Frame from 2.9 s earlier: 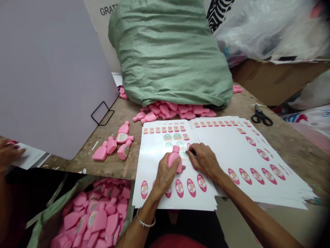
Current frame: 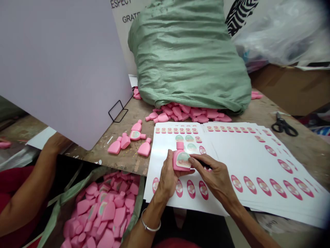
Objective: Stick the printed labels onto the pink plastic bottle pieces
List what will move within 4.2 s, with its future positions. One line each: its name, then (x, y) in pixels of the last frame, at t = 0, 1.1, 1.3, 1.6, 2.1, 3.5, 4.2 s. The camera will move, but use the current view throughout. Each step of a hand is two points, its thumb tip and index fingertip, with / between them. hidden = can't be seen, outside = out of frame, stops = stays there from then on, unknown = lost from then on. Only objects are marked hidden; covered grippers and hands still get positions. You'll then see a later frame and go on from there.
pink plastic bottle piece: (181, 158) (180, 158) (178, 161) (171, 172) (131, 156) (129, 154) (129, 154)
black tweezers: (201, 163) (198, 161) (205, 154) (190, 149) hidden (194, 154) (207, 156)
round green printed label: (184, 160) (182, 160) (179, 162) (172, 173) (133, 157) (129, 154) (129, 154)
round green printed label: hidden hidden hidden (180, 152) (180, 152) (180, 152) (191, 151)
left hand: (170, 150)/(184, 152) (187, 161)/(186, 155) (186, 164)/(185, 159) (173, 172)/(176, 167) (130, 152)/(131, 153) (181, 155)/(180, 157) (171, 153)/(176, 154)
right hand: (191, 160)/(189, 156) (189, 160)/(190, 157) (187, 160)/(193, 148) (178, 153)/(181, 145) (162, 117)/(162, 112) (191, 154)/(192, 157) (195, 153)/(197, 155)

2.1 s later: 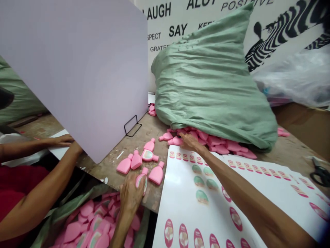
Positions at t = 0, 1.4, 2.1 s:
black tweezers: hidden (219, 197) (241, 207)
round green printed label: (202, 197) (202, 197) (221, 198)
left hand: (142, 176)/(142, 177) (207, 199)/(202, 198) (196, 193)/(198, 193)
right hand: (179, 141)/(179, 135) (215, 196)/(215, 200) (224, 199)/(226, 202)

